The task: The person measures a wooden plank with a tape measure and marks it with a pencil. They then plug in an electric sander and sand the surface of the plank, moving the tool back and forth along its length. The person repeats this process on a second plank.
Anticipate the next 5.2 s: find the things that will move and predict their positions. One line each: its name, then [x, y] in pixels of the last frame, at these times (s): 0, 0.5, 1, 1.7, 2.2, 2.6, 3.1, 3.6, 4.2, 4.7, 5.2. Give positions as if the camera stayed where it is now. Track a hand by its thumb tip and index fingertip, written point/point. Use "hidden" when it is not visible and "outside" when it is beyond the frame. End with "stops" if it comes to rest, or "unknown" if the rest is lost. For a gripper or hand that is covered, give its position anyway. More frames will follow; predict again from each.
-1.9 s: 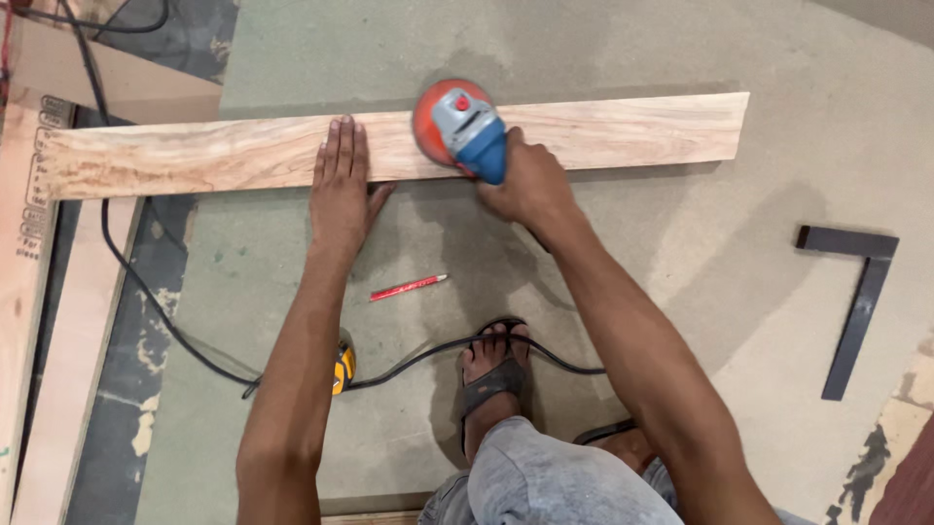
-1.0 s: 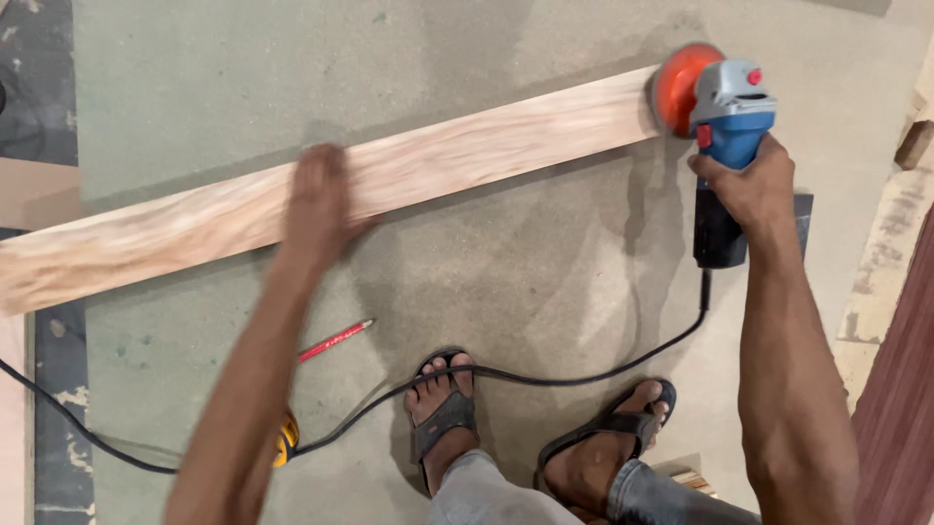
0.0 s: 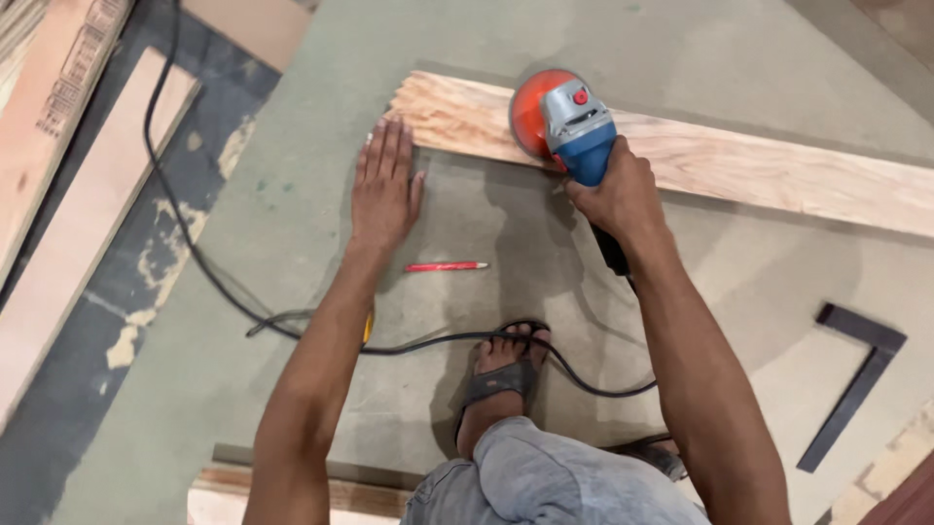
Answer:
blue electric sander with orange disc: [584, 153] [484, 134] [574, 124] [506, 116] [572, 185] [751, 262] [683, 201] [516, 90] [671, 196] [851, 235] [886, 225]
pale wooden plank with a jagged end: [679, 157] [679, 157] [679, 157] [679, 157] [679, 157] [679, 157] [679, 157] [679, 157] [679, 157] [690, 163] [725, 138]
left hand: [421, 177]/[405, 127] [370, 180]/[352, 136] [369, 179]/[350, 135] [372, 181]/[356, 141] [391, 164]/[388, 111] [524, 159]/[552, 112] [485, 165]/[513, 122] [404, 151]/[370, 103] [561, 162]/[580, 117] [581, 173]/[608, 92] [585, 134]/[623, 79]
right hand: [570, 185]/[606, 154] [482, 166]/[510, 130] [552, 154]/[592, 125] [497, 147]/[528, 109] [564, 218]/[598, 188] [722, 274]/[760, 269] [659, 220]/[697, 198] [510, 121]/[543, 87] [650, 211]/[690, 196] [820, 235]/[838, 233] [845, 229]/[866, 221]

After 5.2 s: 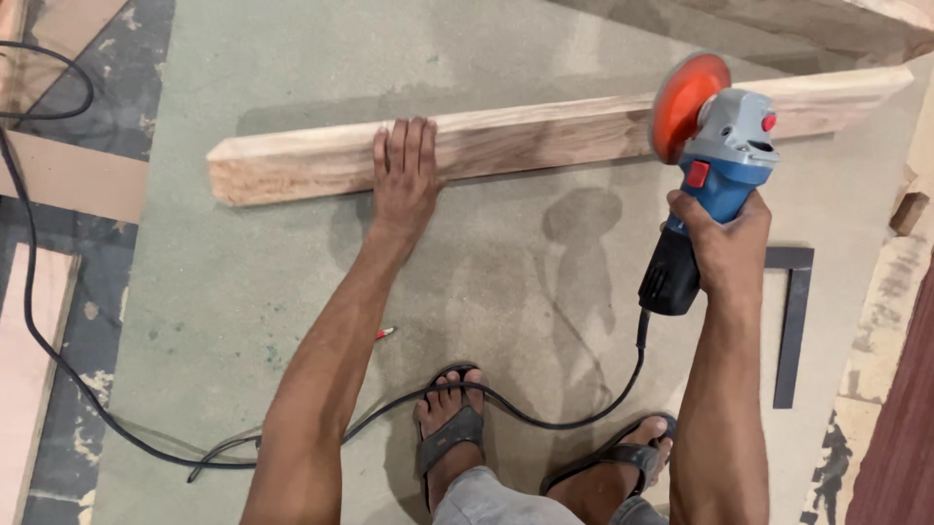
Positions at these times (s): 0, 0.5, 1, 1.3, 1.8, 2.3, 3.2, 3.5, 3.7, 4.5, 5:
blue electric sander with orange disc: [712, 178] [594, 179] [405, 184] [297, 193] [365, 190] [596, 195] [476, 193] [424, 194] [525, 191] [603, 194] [554, 197]
pale wooden plank with a jagged end: [555, 136] [537, 135] [487, 140] [487, 140] [487, 140] [557, 135] [441, 156] [402, 157] [378, 164] [415, 169] [329, 181]
left hand: [434, 172]/[431, 119] [405, 186]/[405, 147] [303, 234]/[253, 207] [302, 237]/[257, 208] [302, 240]/[253, 208] [429, 194]/[403, 141] [305, 218]/[283, 175] [308, 229]/[278, 176] [356, 208]/[347, 162] [402, 191]/[368, 141] [308, 205]/[278, 172]
right hand: [675, 195]/[698, 178] [568, 207]/[604, 169] [399, 220]/[427, 169] [303, 226]/[326, 177] [362, 226]/[397, 178] [574, 227]/[613, 187] [472, 232]/[500, 182] [432, 234]/[458, 192] [516, 229]/[550, 186] [581, 223]/[615, 187] [542, 232]/[576, 198]

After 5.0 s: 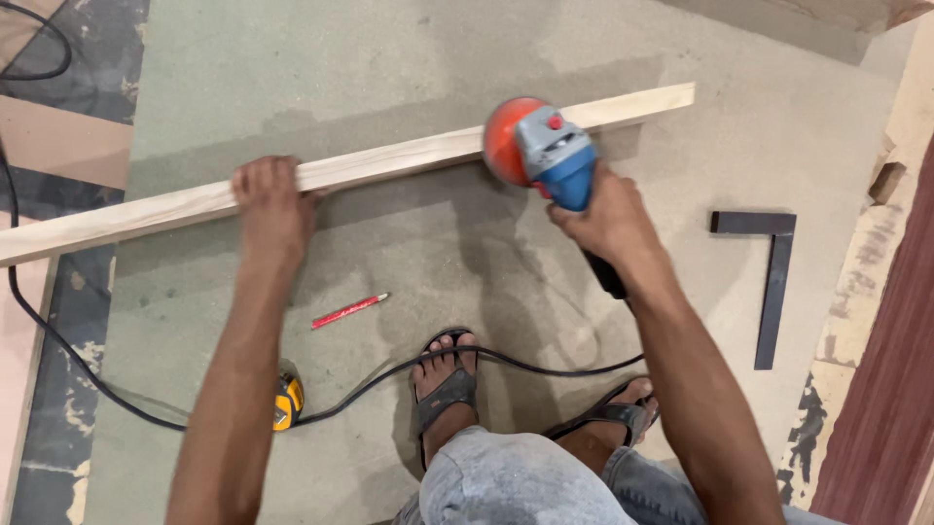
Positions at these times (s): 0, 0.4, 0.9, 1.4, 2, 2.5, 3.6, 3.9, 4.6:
blue electric sander with orange disc: [563, 178] [646, 166] [534, 195] [737, 176] [689, 178] [549, 203] [676, 176] [734, 161] [695, 225]
pale wooden plank with a jagged end: [343, 171] [315, 179] [334, 179] [387, 172] [347, 188] [330, 187] [363, 173] [361, 174] [307, 199]
left hand: [323, 195]/[295, 162] [312, 206]/[280, 155] [423, 204]/[409, 152] [505, 186]/[525, 136] [494, 188]/[511, 141] [415, 207]/[407, 158] [493, 185]/[512, 139] [497, 182]/[516, 136] [359, 207]/[340, 182]
right hand: [552, 212]/[584, 179] [623, 188]/[660, 166] [531, 232]/[563, 192] [706, 196]/[737, 179] [660, 201]/[694, 176] [542, 237]/[574, 199] [651, 205]/[689, 171] [708, 174]/[736, 158] [594, 188]/[671, 145]

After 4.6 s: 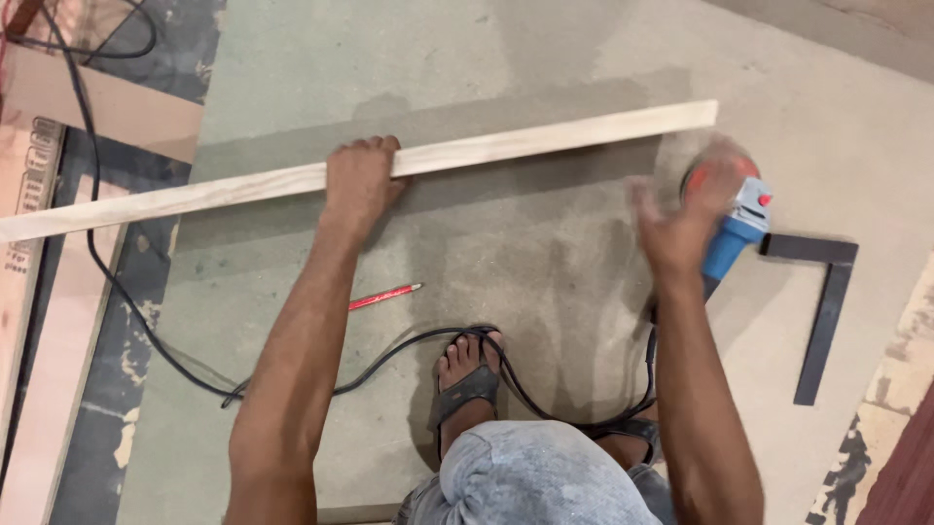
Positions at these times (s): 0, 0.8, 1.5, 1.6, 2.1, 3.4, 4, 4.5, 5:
pale wooden plank with a jagged end: [358, 171] [509, 118] [545, 87] [539, 64] [594, 73] outside hidden hidden hidden
reddish wooden plank with dark grain and a slanted end: hidden hidden hidden hidden outside outside [702, 13] [634, 23] [479, 112]
left hand: [404, 183]/[389, 157] [565, 153]/[565, 91] [515, 123]/[483, 59] [517, 80]/[483, 46] [527, 121]/[485, 94] [543, 50]/[511, 14] [526, 62]/[484, 24] [499, 99]/[466, 53] [482, 155]/[468, 109]
right hand: [634, 183]/[718, 143] [650, 148]/[672, 68] [586, 122]/[604, 58] [562, 95]/[586, 51] [613, 91]/[629, 62] outside [659, 112]/[732, 67] [608, 86]/[688, 14] [474, 161]/[494, 96]

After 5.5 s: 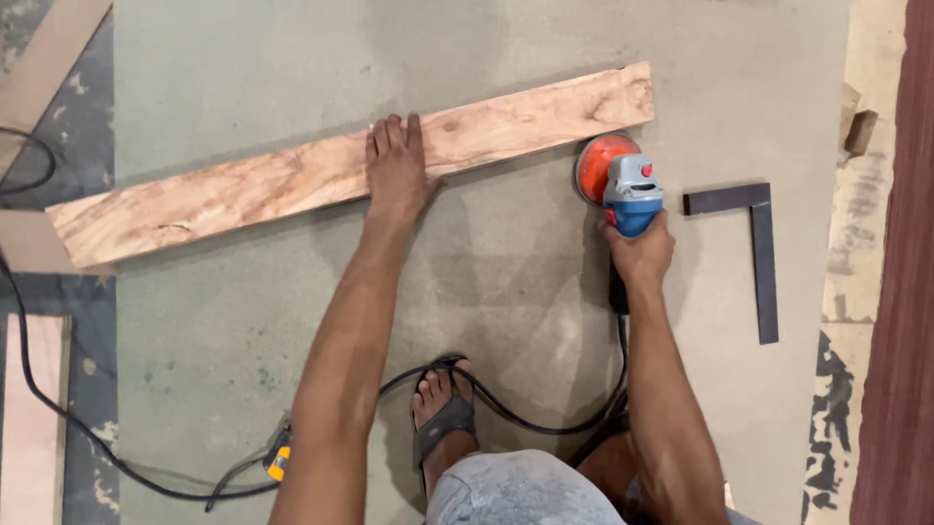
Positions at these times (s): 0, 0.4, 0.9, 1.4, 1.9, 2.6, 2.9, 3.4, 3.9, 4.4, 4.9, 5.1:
blue electric sander with orange disc: [628, 214] [630, 218] [556, 182] [437, 190] [426, 191] [638, 182] [624, 190] [454, 204] [498, 208] [567, 179] [401, 190] [466, 176]
reddish wooden plank with dark grain and a slanted end: [365, 163] [337, 202] [285, 219] [255, 223] [273, 218] [321, 210] [310, 211] [279, 213] [273, 215] [261, 227] [275, 219] [352, 197]
left hand: [445, 184]/[414, 116] [406, 221]/[370, 157] [377, 230]/[351, 183] [326, 251]/[293, 206] [337, 247]/[285, 203] [431, 223]/[415, 177] [415, 221]/[398, 176] [330, 249]/[303, 209] [314, 251]/[289, 213] [314, 253]/[290, 218] [235, 280]/[168, 215] [317, 257]/[260, 191]
right hand: [610, 230]/[650, 217] [636, 199]/[624, 196] [552, 196]/[582, 169] [463, 216]/[497, 169] [454, 225]/[488, 171] [624, 197]/[667, 178] [612, 208]/[651, 195] [477, 237]/[509, 186] [514, 241]/[544, 209] [565, 198]/[602, 167] [437, 220]/[465, 175] [489, 205]/[525, 166]

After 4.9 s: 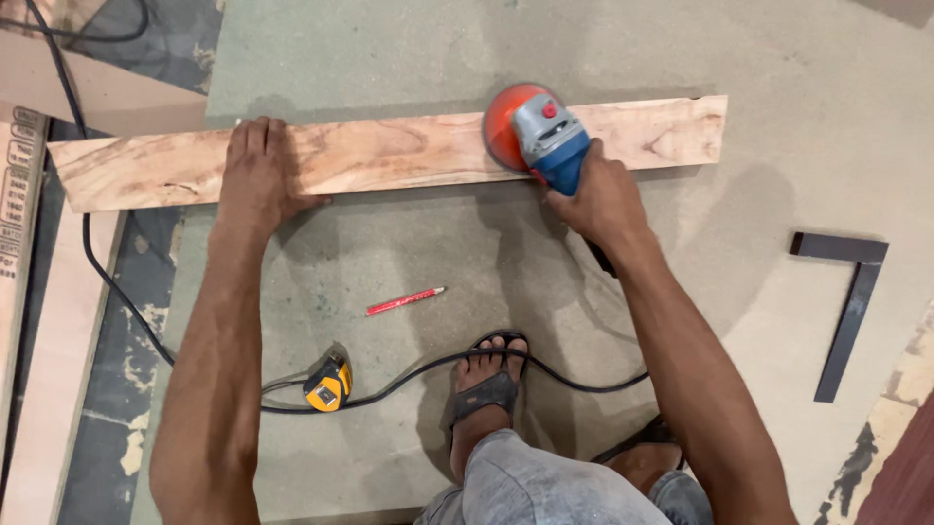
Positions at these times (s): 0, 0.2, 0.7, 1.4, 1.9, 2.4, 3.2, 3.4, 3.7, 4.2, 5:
blue electric sander with orange disc: [556, 160] [627, 165] [649, 156] [530, 156] [731, 171] [529, 148] [733, 169] [692, 166] [608, 173] [560, 188] [778, 196]
reddish wooden plank with dark grain and a slanted end: [394, 153] [485, 153] [586, 132] [600, 130] [605, 133] [602, 122] [607, 106] [580, 115] [510, 154] [437, 176] [439, 176]
left hand: [325, 204]/[281, 120] [411, 201]/[378, 119] [470, 202]/[423, 132] [415, 201]/[366, 152] [416, 202]/[370, 155] [401, 200]/[372, 152] [552, 173]/[530, 82] [527, 161]/[506, 72] [437, 177]/[413, 121] [406, 147]/[404, 139] [416, 148]/[418, 143]
right hand: [553, 196]/[593, 159] [612, 196]/[658, 166] [633, 185]/[680, 159] [531, 195]/[567, 154] [704, 190]/[752, 166] [529, 183]/[568, 140] [704, 185]/[754, 164] [666, 185]/[710, 163] [598, 201]/[639, 174] [554, 220]/[600, 180] [748, 214]/[806, 200]

